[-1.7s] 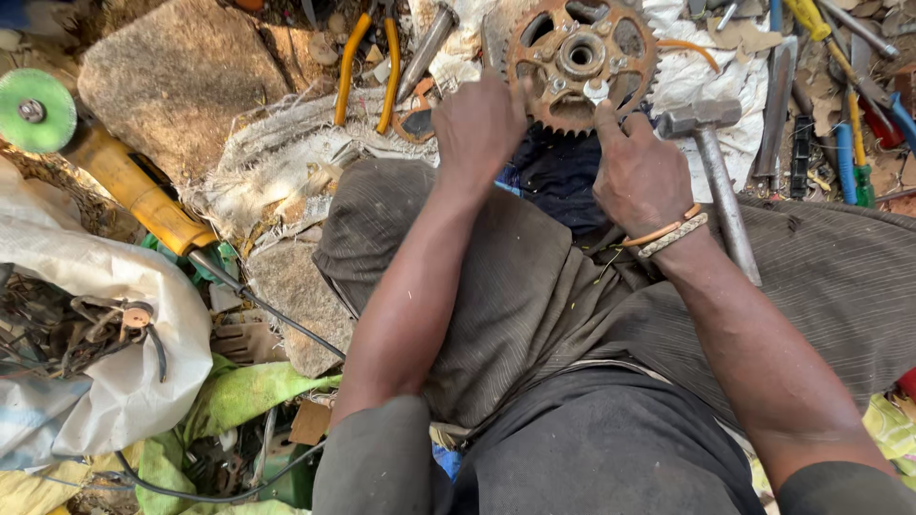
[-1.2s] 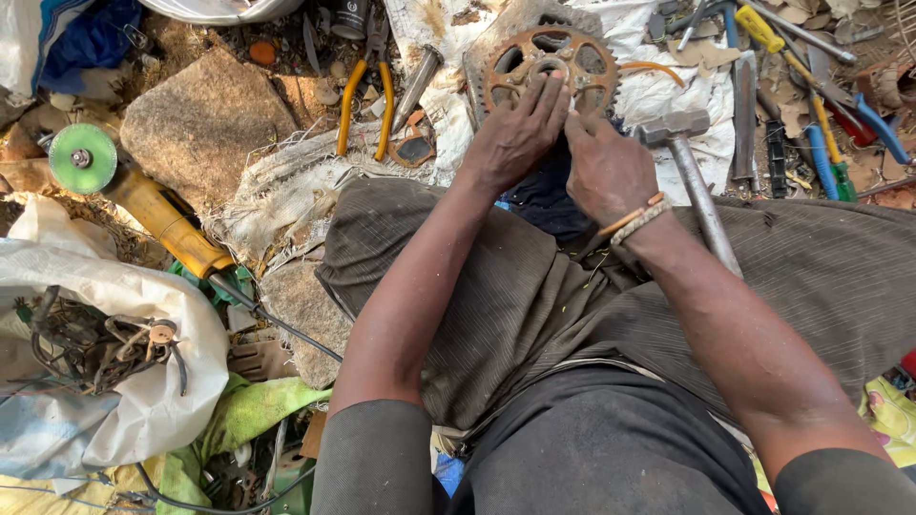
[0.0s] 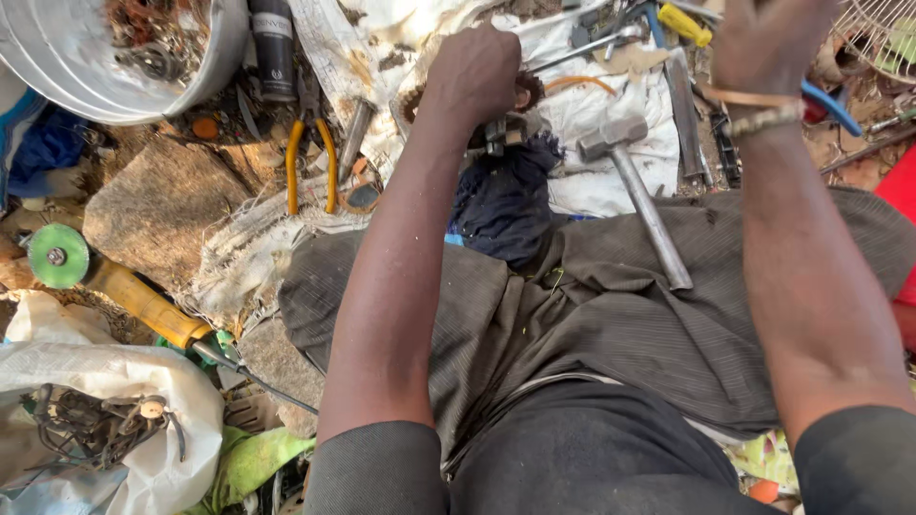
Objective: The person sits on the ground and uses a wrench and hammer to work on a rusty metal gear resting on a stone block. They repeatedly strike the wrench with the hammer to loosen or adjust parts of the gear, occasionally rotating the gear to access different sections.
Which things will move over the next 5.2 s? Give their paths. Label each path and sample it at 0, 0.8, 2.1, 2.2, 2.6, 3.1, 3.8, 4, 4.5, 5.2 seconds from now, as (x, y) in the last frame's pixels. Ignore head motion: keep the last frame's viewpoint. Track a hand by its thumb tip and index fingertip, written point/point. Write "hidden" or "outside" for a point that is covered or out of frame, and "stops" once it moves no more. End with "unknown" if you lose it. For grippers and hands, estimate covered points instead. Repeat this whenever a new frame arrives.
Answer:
rusty toothed gear with hub: (472, 103) (477, 104) (459, 98) (473, 109) (477, 115) (482, 121) (473, 106) (476, 117) (466, 123) (467, 127)
silver wrench: (580, 51) (573, 60) (570, 44) (579, 60) (582, 61) (585, 61) (553, 68) (545, 77) (529, 96) (561, 106)
flat dark metal bar: (686, 114) (697, 80) (663, 52) (836, 17) (647, 67) (766, 35) (597, 94) (684, 49) (668, 89) (668, 89)
left hand: (519, 91)/(495, 69) (502, 86)/(495, 84) (512, 81)/(507, 80) (515, 79)/(508, 78) (519, 82)/(515, 78) (516, 89)/(520, 89) (524, 102)/(521, 98) (526, 104)/(517, 104) (501, 127)/(500, 121) (460, 150)/(460, 73)
right hand: outside (680, 110)/(703, 86) (660, 99)/(694, 75) (777, 95)/(804, 70) (627, 97)/(649, 90) (685, 98)/(694, 93) (591, 147)/(617, 151) (659, 122)/(677, 119) (559, 122)/(525, 85) (591, 127)/(585, 104)

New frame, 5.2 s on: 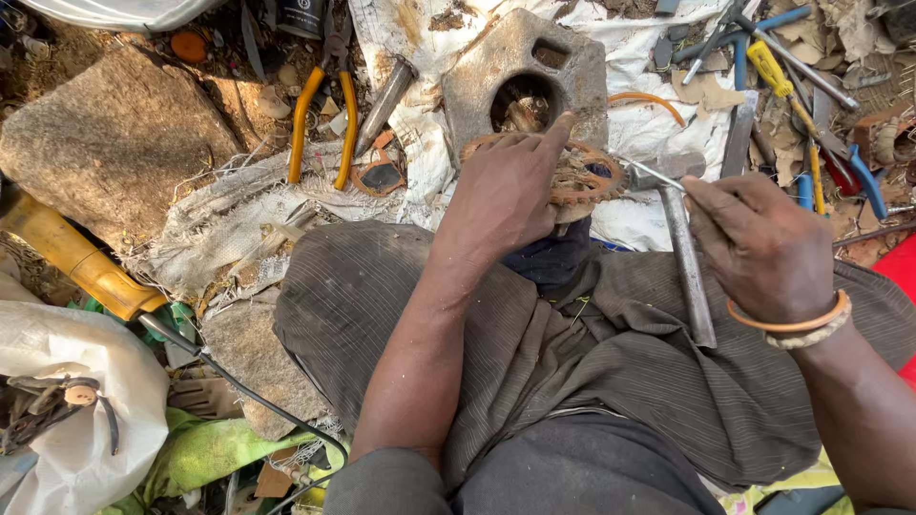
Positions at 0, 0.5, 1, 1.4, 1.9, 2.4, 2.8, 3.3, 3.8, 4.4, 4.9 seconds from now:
rusty toothed gear with hub: (547, 169) (536, 170) (538, 164) (536, 167) (530, 167) (564, 139) (573, 143) (566, 135) (560, 127) (568, 122) (572, 103)
silver wrench: (661, 177) (611, 192) (611, 177) (634, 164) (649, 158) (692, 118) (701, 114) (694, 105) (692, 96) (699, 90) (708, 69)
flat dark metal bar: (739, 140) (739, 140) (739, 140) (739, 140) (739, 140) (739, 140) (739, 160) (817, 147) (862, 139) (872, 224) (780, 90)
left hand: (530, 190)/(559, 104) (557, 193)/(557, 123) (558, 172)/(567, 156) (564, 179)/(559, 174) (590, 167)/(582, 155) (625, 144)/(586, 135) (634, 133)/(604, 116) (626, 129)/(605, 111) (627, 133)/(603, 114) (627, 126)/(598, 114) (625, 119)/(594, 109)
right hand: (689, 212)/(691, 186) (650, 241)/(638, 202) (647, 208)/(629, 179) (648, 187)/(651, 162) (637, 165)/(655, 152) (780, 122)/(781, 130) (722, 175)/(737, 180) (833, 196)/(866, 172) (830, 207)/(860, 201) (858, 229)/outside (756, 169)/(777, 160)

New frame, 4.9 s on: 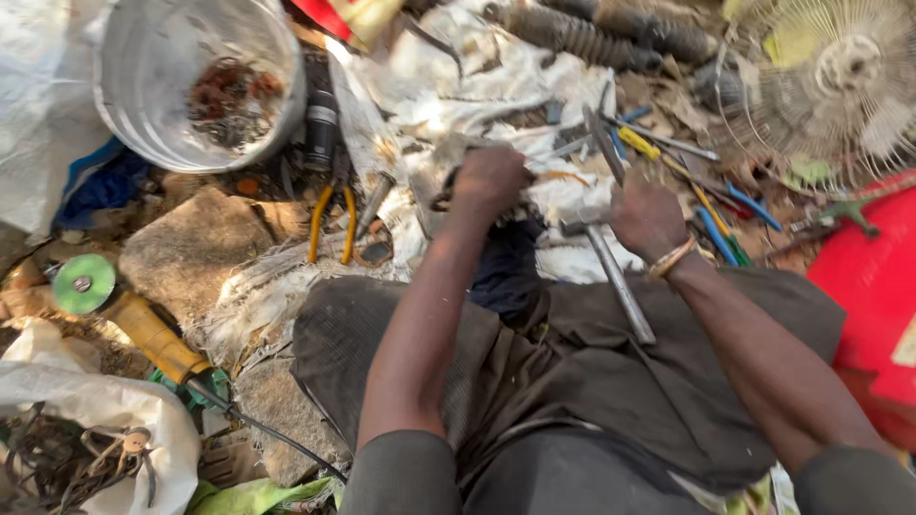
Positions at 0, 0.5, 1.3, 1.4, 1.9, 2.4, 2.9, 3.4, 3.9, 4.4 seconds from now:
rusty toothed gear with hub: (487, 189) (484, 211) (479, 202) (481, 209) (481, 208) (479, 204) (471, 212) stops
silver wrench: (565, 152) (556, 174) (549, 166) (547, 192) (540, 190) (532, 188) (543, 132) (526, 203) (517, 197) (528, 188)
flat dark metal bar: (608, 152) (637, 144) (687, 152) (569, 190) (606, 157) (621, 194) (621, 194) (621, 194) (621, 194) hidden
left hand: (524, 192)/(503, 191) (523, 186)/(501, 180) (509, 192)/(497, 192) (510, 190)/(500, 196) (514, 193)/(500, 197) (513, 209)/(503, 181) (478, 232)/(473, 204) (476, 229)/(469, 217) (491, 226)/(474, 213) (519, 207)/(507, 199)
right hand: (612, 199)/(625, 192) (620, 183)/(631, 183) (637, 175)/(626, 195) (576, 202)/(584, 221) (589, 203)/(591, 215) (553, 199)/(540, 175) (565, 148)/(558, 131) (565, 219)/(546, 202) (543, 207)/(533, 196) (542, 201)/(531, 187)

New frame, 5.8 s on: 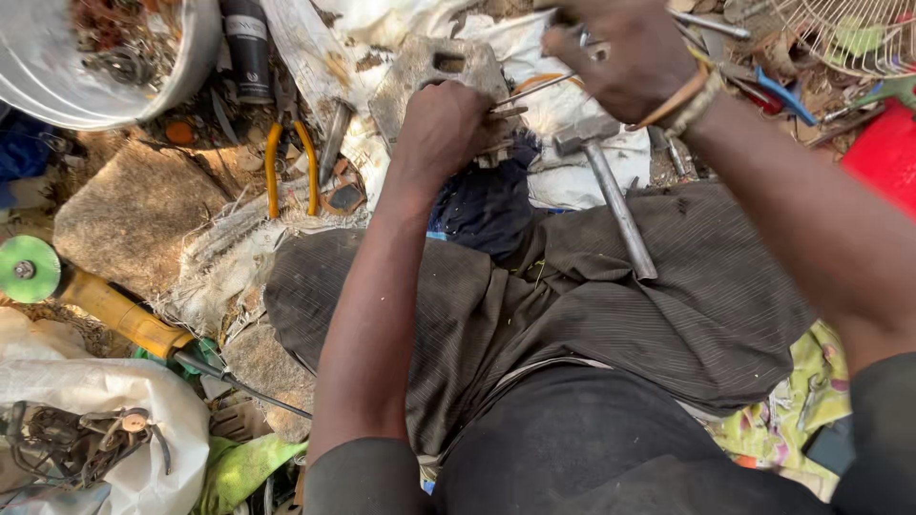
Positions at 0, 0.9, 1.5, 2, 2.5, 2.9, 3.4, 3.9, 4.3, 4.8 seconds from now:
rusty toothed gear with hub: (465, 122) (469, 98) (465, 101) (467, 99) (459, 82) (455, 91) (453, 73) (464, 94) stops
silver wrench: (541, 87) (560, 52) (559, 50) (561, 50) (549, 29) (549, 32) (557, 29) (563, 72) (560, 75) outside
flat dark metal bar: hidden (679, 34) outside outside (642, 0) (619, 3) outside (646, 65) (651, 49) (636, 48)
left hand: (501, 117)/(489, 108) (515, 94)/(490, 91) (524, 79)/(493, 79) (525, 85)/(490, 82) (526, 84)/(486, 89) (522, 69)/(485, 73) (495, 69)/(483, 74) (484, 68)/(479, 76) (488, 83)/(484, 86) (484, 103)/(469, 85)
right hand: (567, 37)/(578, 23) (690, 84)/(705, 59) outside (698, 11)/outside (696, 35)/outside (678, 56)/outside outside (667, 99)/(677, 79) (638, 46)/(655, 6) (616, 19)/(617, 13)

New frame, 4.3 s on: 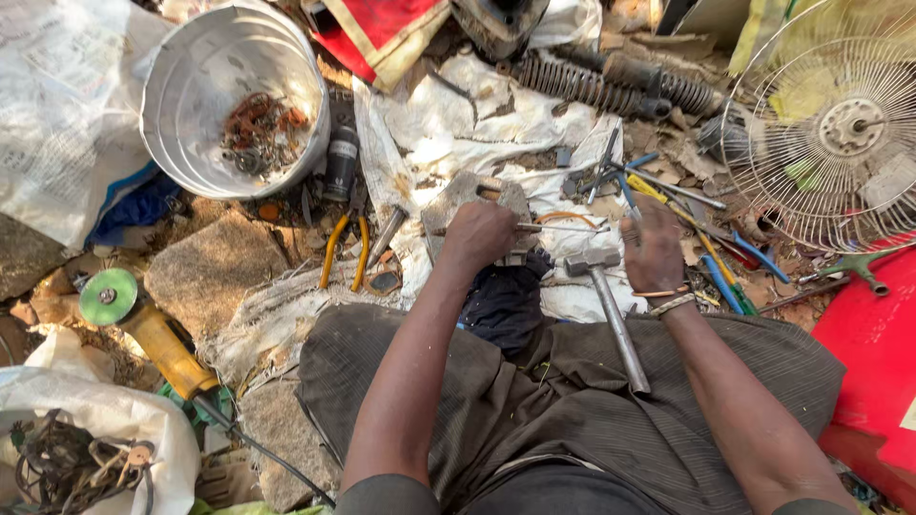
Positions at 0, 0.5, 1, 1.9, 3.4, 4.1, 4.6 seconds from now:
silver wrench: (564, 229) (617, 178) (547, 225) (528, 235) (545, 236) (551, 268) (568, 249)
flat dark metal bar: (634, 222) (615, 217) (593, 211) stops
left hand: (507, 225)/(504, 226) (503, 237)/(493, 223) (499, 257)/(486, 237) (511, 255)/(493, 240) (509, 238)/(491, 214) (475, 222)/(457, 237) (475, 226)/(456, 242)
right hand: (624, 218)/(638, 195) (608, 198)/(609, 195) (577, 239)/(573, 222) (560, 258)/(554, 238) (578, 265)/(583, 256) (577, 277)/(584, 272) (581, 228)/(601, 251)

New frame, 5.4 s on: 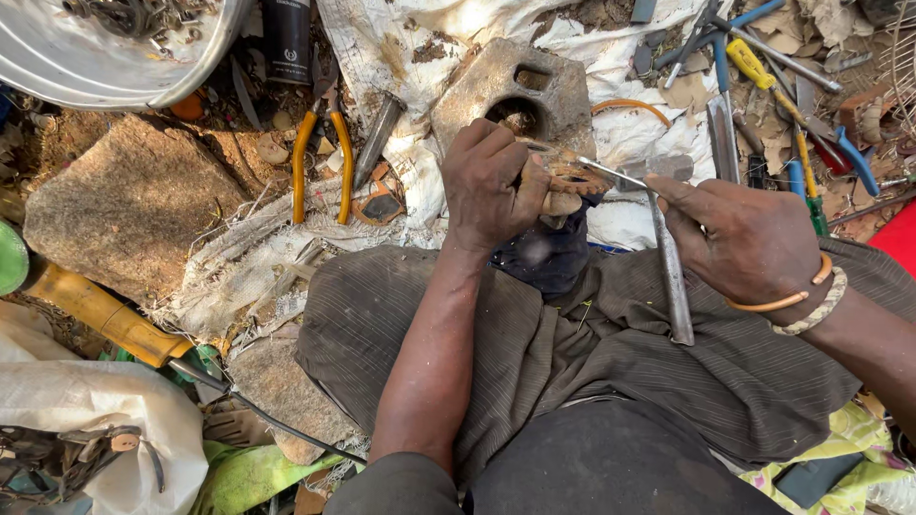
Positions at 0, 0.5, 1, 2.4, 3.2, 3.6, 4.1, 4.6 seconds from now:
silver wrench: (630, 180) (646, 187) (618, 200) (611, 195) (612, 195) (635, 191) (601, 188) (604, 183)
left hand: (541, 161)/(517, 174) (526, 151)/(501, 165) (523, 146)/(503, 156) stops
right hand: (662, 215)/(652, 183) (675, 215)/(677, 188) (638, 225)/(634, 204) (625, 216)/(626, 198) (636, 219)/(630, 200) (644, 205)/(646, 182) (610, 199)/(608, 182) (616, 195)/(610, 179)

